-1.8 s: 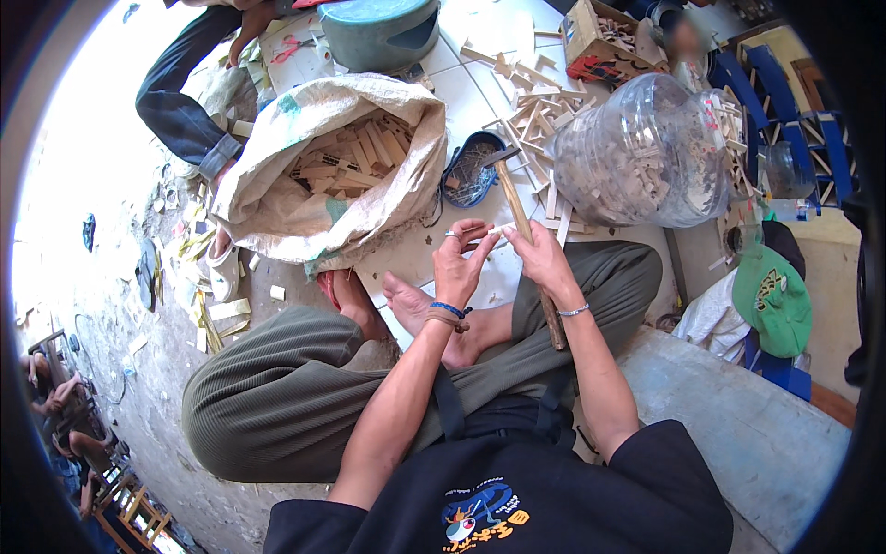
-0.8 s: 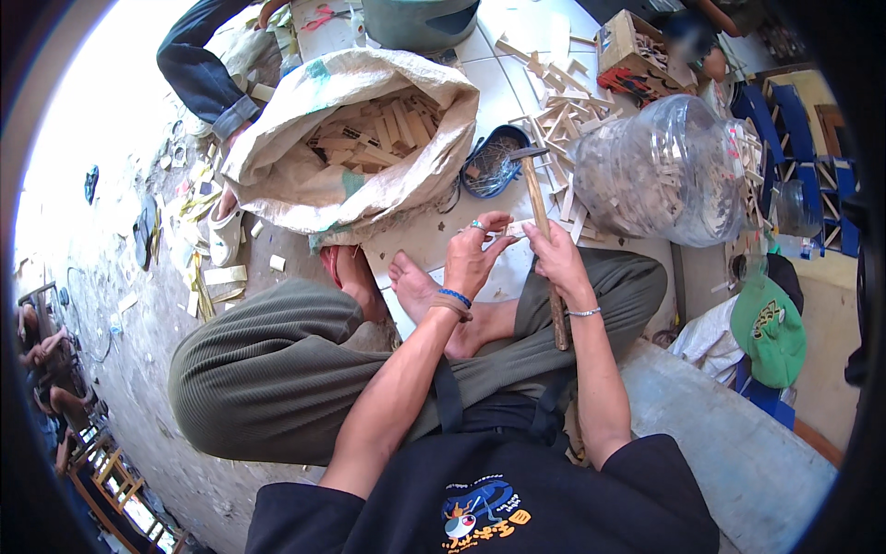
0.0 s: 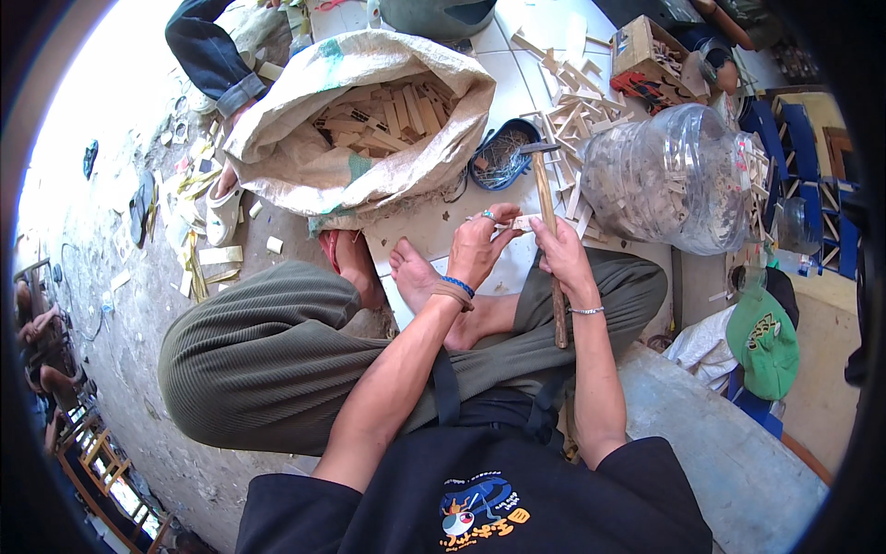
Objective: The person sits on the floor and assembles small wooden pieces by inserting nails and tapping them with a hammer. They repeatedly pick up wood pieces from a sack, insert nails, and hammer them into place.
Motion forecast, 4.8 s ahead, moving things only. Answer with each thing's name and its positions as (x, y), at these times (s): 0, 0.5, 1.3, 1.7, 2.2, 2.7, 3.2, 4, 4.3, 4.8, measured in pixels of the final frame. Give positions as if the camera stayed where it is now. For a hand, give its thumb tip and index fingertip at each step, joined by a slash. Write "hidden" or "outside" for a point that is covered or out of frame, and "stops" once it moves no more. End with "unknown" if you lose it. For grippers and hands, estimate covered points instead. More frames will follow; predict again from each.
wooden-handled hammer: (551, 229) (552, 229) (555, 230) (557, 231) (557, 232) (554, 232) (552, 234) (569, 253) (553, 278) (558, 283)
right hand: (533, 218)/(535, 231) (535, 219)/(536, 231) (537, 216)/(540, 231) (539, 216)/(541, 233) (538, 216)/(541, 231) (534, 217)/(541, 232) (534, 218)/(537, 233) (564, 272)/(580, 237) (549, 297)/(560, 261) (548, 299)/(558, 265)

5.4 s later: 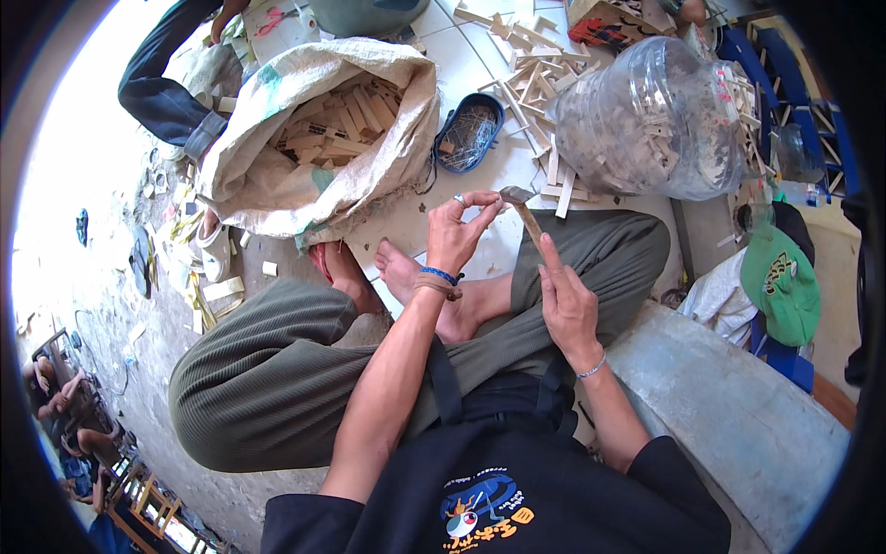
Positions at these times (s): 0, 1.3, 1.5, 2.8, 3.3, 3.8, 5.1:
wooden-handled hammer: (545, 253) (542, 251) (542, 250) (557, 253) (557, 250) (550, 251) (572, 262)
nailed wooden slat assembly: (501, 208) (498, 207) (498, 206) (499, 207) (499, 205) (503, 204) (502, 189)
left hand: (497, 206)/(493, 198) (510, 218)/(496, 186) (506, 215)/(495, 183) (502, 213)/(491, 184) (502, 213)/(490, 184) (503, 212)/(494, 189) (507, 171)/(504, 159)
right hand: (541, 271)/(543, 235) (543, 270)/(545, 230) (545, 270)/(546, 230) (553, 272)/(554, 236) (551, 271)/(553, 234) (550, 267)/(552, 229) (565, 282)/(583, 254)

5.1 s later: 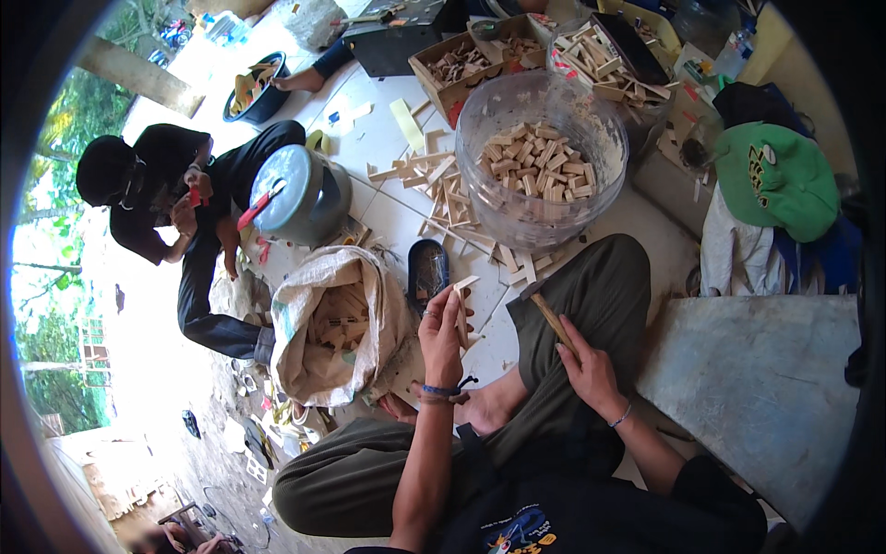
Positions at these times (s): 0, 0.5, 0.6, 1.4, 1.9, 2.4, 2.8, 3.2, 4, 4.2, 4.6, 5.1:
wooden-handled hammer: (558, 328) (524, 305) (502, 304) (435, 342) (433, 346) (440, 343) (448, 342) (533, 324) (564, 348) (567, 348) (568, 348) (615, 380)
nailed wooden slat assembly: (462, 310) (464, 369) (465, 379) (448, 405) (445, 406) (446, 399) (439, 392) (399, 394) (424, 198) hidden hidden hidden
left hand: (455, 297)/(455, 285) (448, 384)/(456, 369) (451, 401)/(456, 387) (439, 431)/(450, 420) (438, 430)/(446, 419) (438, 421)/(448, 408) (425, 411)/(440, 399) (366, 396)/(389, 390) (401, 201)/(412, 195) (381, 201)/(386, 200) (342, 272)/(350, 281) (349, 335)/(352, 318)
right hand: (561, 348)/(565, 315) (512, 353)/(513, 357) (492, 352)/(491, 362) (436, 364)/(454, 396) (435, 364)/(445, 394) (437, 359)/(446, 389) (440, 352)/(447, 379) (529, 348)/(553, 352) (559, 360)/(579, 369) (559, 358)/(579, 366) (562, 360)/(582, 361) (611, 395)/(629, 381)

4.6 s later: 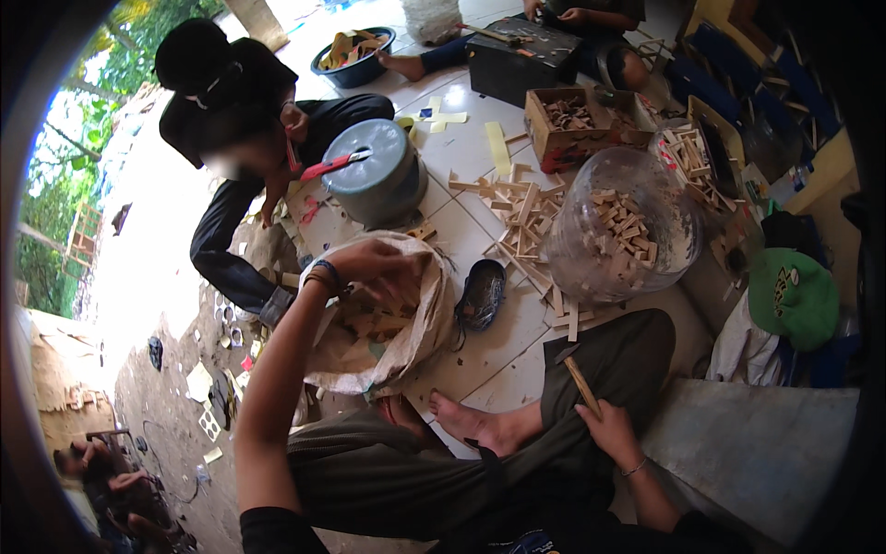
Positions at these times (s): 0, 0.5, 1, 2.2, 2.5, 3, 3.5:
wooden-handled hammer: (588, 396) (616, 435) hidden (606, 458) stops
small bunch of wood pieces: hidden hidden hidden (417, 302) (412, 308) (415, 314) (389, 325)
left hand: (406, 261)/(406, 273) (370, 325)/(378, 309) (399, 322)/(401, 311) (406, 303)/(401, 296) (405, 313)/(399, 308) (390, 308)/(385, 302) (358, 288)/(357, 277)
right hand: (579, 406)/(593, 411) (610, 448)/(627, 440) (509, 377)/(508, 363) (418, 317)/(424, 296) (420, 324)/(420, 306) (418, 329)/(422, 309) (388, 336)/(390, 317)

